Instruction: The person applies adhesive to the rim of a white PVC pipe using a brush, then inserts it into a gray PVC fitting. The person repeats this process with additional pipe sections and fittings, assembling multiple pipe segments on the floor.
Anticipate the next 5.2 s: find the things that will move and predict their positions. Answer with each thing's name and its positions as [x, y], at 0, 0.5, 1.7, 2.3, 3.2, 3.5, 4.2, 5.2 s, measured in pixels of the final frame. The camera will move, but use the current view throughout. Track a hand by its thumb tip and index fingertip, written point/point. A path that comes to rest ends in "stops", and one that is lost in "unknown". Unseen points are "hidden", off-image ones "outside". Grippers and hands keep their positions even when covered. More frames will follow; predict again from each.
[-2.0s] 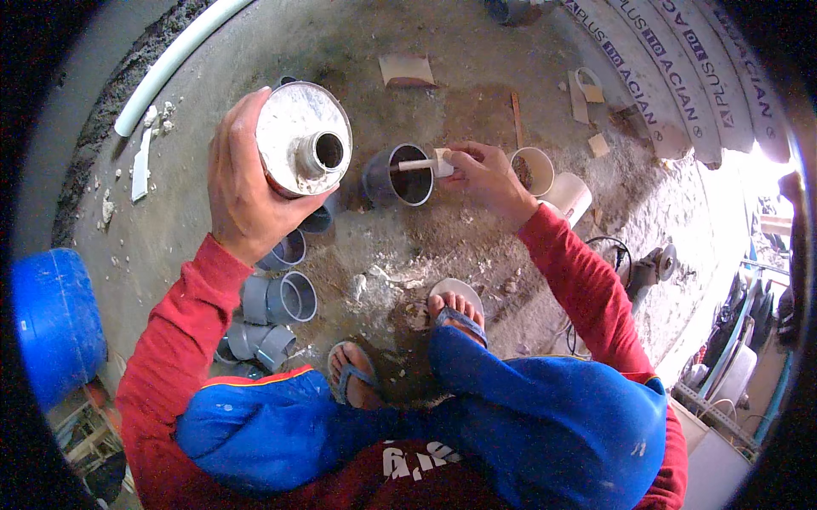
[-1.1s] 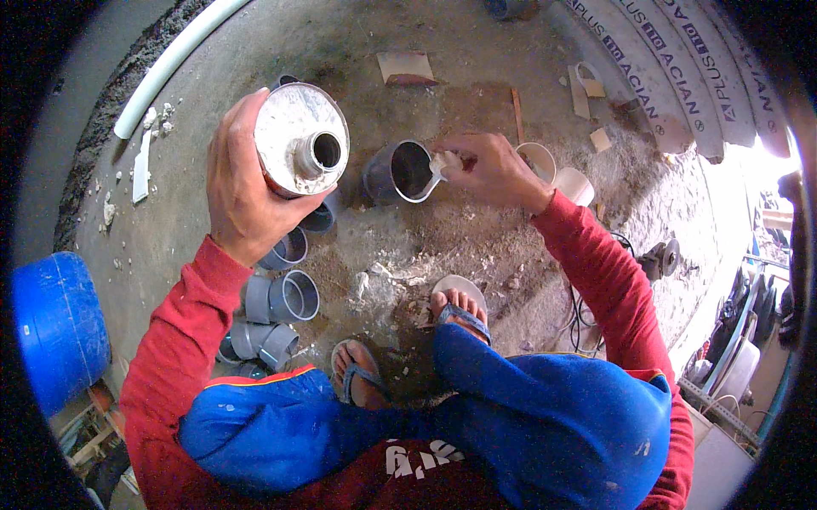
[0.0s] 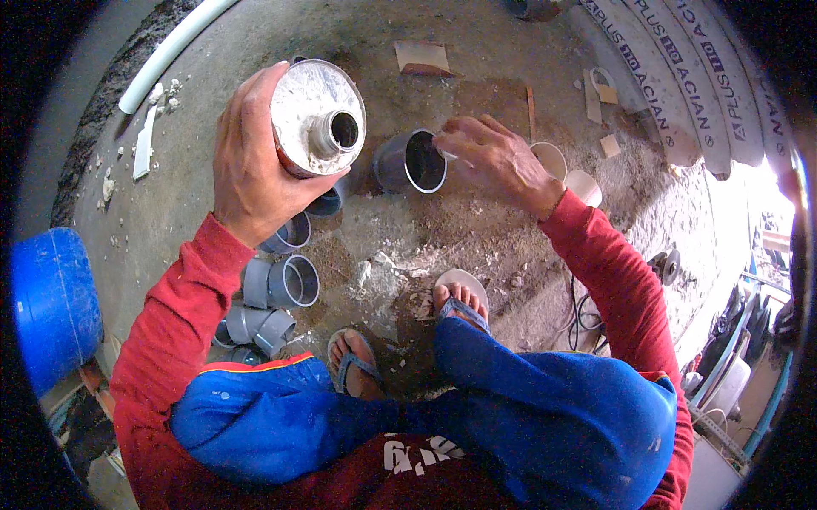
white cap with applicator brush: [453, 156] [445, 149] [446, 140] [470, 121] [380, 119] [383, 121] [436, 129] [446, 169]
right hand: [459, 162]/[440, 138] [461, 139]/[454, 140] [452, 154]/[439, 133] [506, 132]/[498, 100] [401, 147]/[391, 102] [398, 149]/[395, 102] [485, 128]/[468, 115] [468, 161]/[463, 161]

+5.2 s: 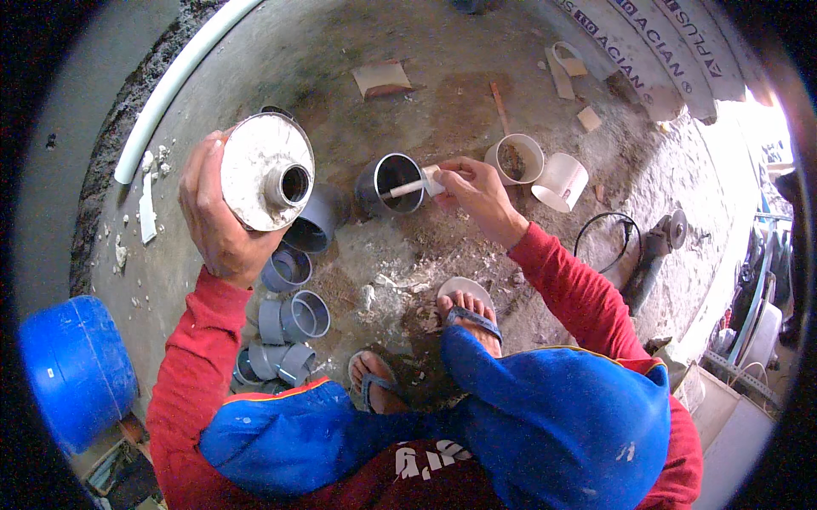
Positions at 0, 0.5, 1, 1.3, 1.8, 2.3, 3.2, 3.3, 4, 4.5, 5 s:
metal adhesive can: [266, 172] [267, 173] [260, 175] [259, 178] [256, 181] [259, 175] [255, 179] [255, 179] [249, 179] [278, 175] [261, 170]
white cap with applicator brush: [421, 185] [422, 175] [424, 156] [407, 165] [413, 174] [415, 179] [426, 161] [425, 157] [417, 183] [418, 163] [319, 179]
left hand: [292, 189]/[221, 139] [291, 190]/[220, 141] [287, 195]/[211, 143] [284, 196]/[211, 146] [285, 201]/[209, 147] [281, 195]/[209, 144] [279, 199]/[207, 147] [279, 199]/[206, 147] [277, 196]/[201, 148] [305, 191]/[255, 147] [279, 176]/[246, 151]
right hand: [439, 173]/[437, 173] [444, 173]/[434, 178] [434, 154]/[434, 136] [418, 179]/[404, 160] [414, 177]/[412, 163] [421, 187]/[410, 171] [433, 169]/[421, 145] [429, 168]/[416, 145] [430, 176]/[429, 167] [448, 173]/[449, 124] [344, 195]/[314, 162]

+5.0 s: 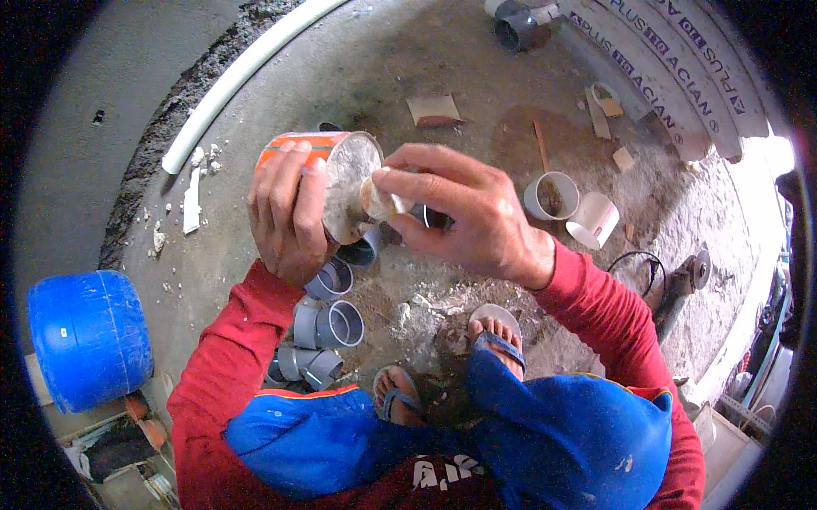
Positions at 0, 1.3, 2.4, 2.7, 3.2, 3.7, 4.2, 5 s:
metal adhesive can: [331, 181] [372, 195] [368, 193] stops
white cap with applicator brush: [384, 196] [477, 194] [467, 216] [465, 201] [474, 196] [462, 217] [456, 201] [469, 207]
left hand: [344, 189]/[322, 162] [397, 207]/[339, 173] [394, 205]/[333, 170] stops
right hand: [403, 214]/[383, 181] [490, 205]/[499, 185] [473, 211]/[474, 201] [480, 188]/[476, 191] [488, 191]/[492, 192] [475, 206]/[474, 207] [465, 199]/[465, 188] [475, 214]/[457, 194]

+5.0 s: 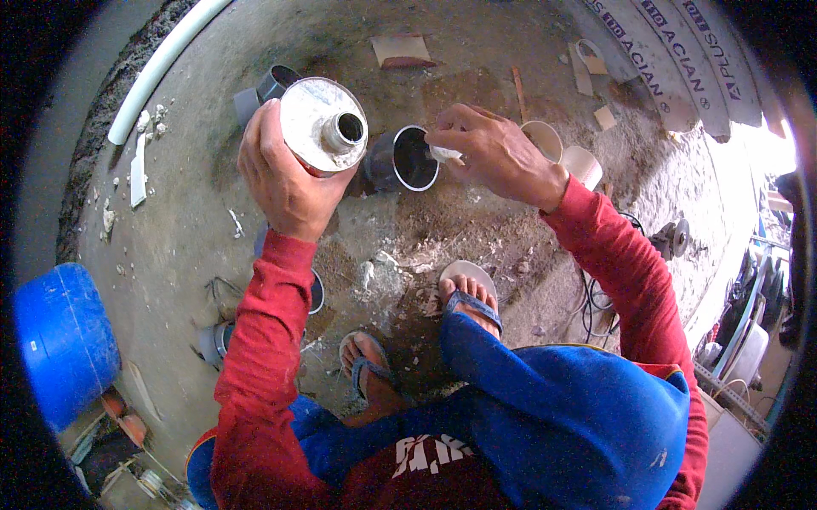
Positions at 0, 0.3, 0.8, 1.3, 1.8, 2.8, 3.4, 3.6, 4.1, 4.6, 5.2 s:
metal adhesive can: [322, 127] [318, 127] [318, 128] [324, 126] [328, 121] [343, 118] [318, 117] stops
white cap with applicator brush: [443, 153] [439, 165] [443, 126] [468, 127] [400, 132] [440, 126] [462, 162] [441, 169] [451, 132] [434, 161] [432, 169]
left hand: [354, 144]/[278, 98] [350, 145]/[275, 99] [348, 146]/[277, 99] [356, 141]/[281, 97] [355, 130]/[319, 103] [375, 128]/[301, 88] [358, 135]/[266, 92] stops
right hand: [450, 161]/[429, 137] [451, 159]/[446, 146] [456, 122]/[459, 117] [487, 143]/[490, 115] [414, 151]/[391, 109] [482, 118]/[462, 112] [482, 153]/[479, 148] [452, 164]/[458, 151] [463, 134]/[475, 121] [456, 155]/[452, 154] [453, 157]/[443, 160]

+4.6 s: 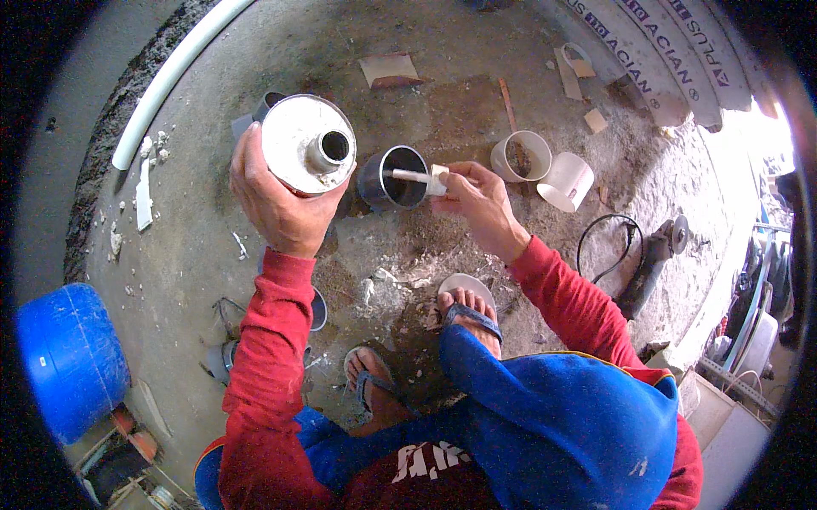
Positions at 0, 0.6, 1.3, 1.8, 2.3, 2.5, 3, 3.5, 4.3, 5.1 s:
metal adhesive can: [306, 145] [307, 145] [306, 145] [309, 143] [309, 142] [309, 142] [309, 144] [316, 141] [446, 97] [455, 115]
white cap with applicator brush: [425, 178] [423, 187] [416, 180] [428, 186] [424, 157] [432, 169] [432, 181] [426, 170] [479, 103] [471, 114]
left hand: [344, 159]/[259, 124] [345, 159]/[261, 122] [344, 160]/[259, 121] [344, 160]/[262, 118] [344, 157]/[262, 119] [343, 156]/[260, 119] [342, 155]/[262, 120] [347, 154]/[271, 117] [464, 118]/[437, 62] [513, 192]/[476, 144]
right hand: [445, 171]/[442, 170] [442, 173]/[434, 177] [439, 177]/[427, 187] [436, 175]/[435, 172] [435, 166]/[416, 150] [438, 178]/[422, 159] [438, 183]/[433, 163] [445, 158]/[441, 148] [476, 125]/[469, 91] [472, 124]/[458, 103]

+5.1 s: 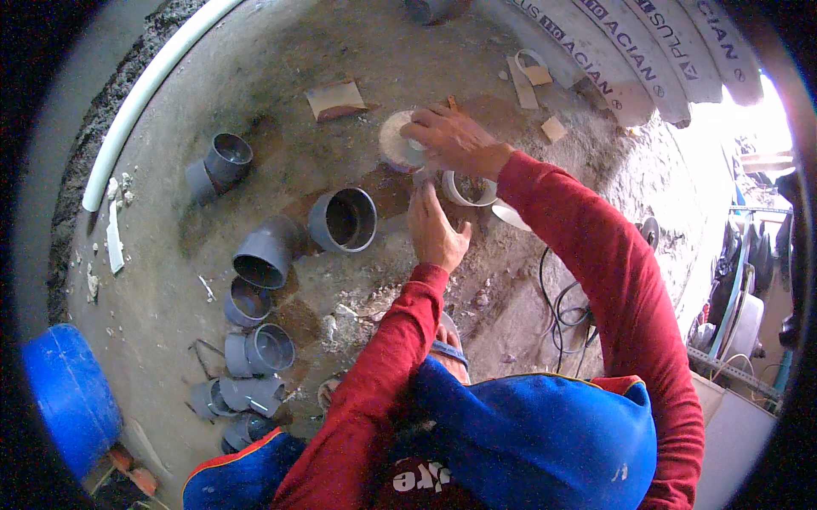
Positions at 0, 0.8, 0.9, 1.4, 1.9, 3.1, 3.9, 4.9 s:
white cap with applicator brush: [417, 140] [412, 133] [412, 135] [417, 126] [424, 123] [439, 96] [426, 86] [425, 89]
short white PVC pipe section: [470, 187] [418, 251] [382, 244] [299, 200] [313, 167] [366, 130] [344, 119] [343, 154]
left hand: [469, 215]/[425, 171] [436, 277]/[400, 214] [398, 265]/[359, 210] [269, 214]/[285, 189] [276, 167]/[288, 156] [344, 104]/[341, 110] [308, 96]/[318, 101] [295, 112]/[321, 113]
right hand: [419, 150]/[404, 130] [423, 140]/[400, 124] [424, 138]/[400, 123] [416, 136]/[402, 120] [419, 140]/[414, 119] [459, 80]/[451, 78] [446, 86]/[443, 59] [446, 94]/[444, 65]

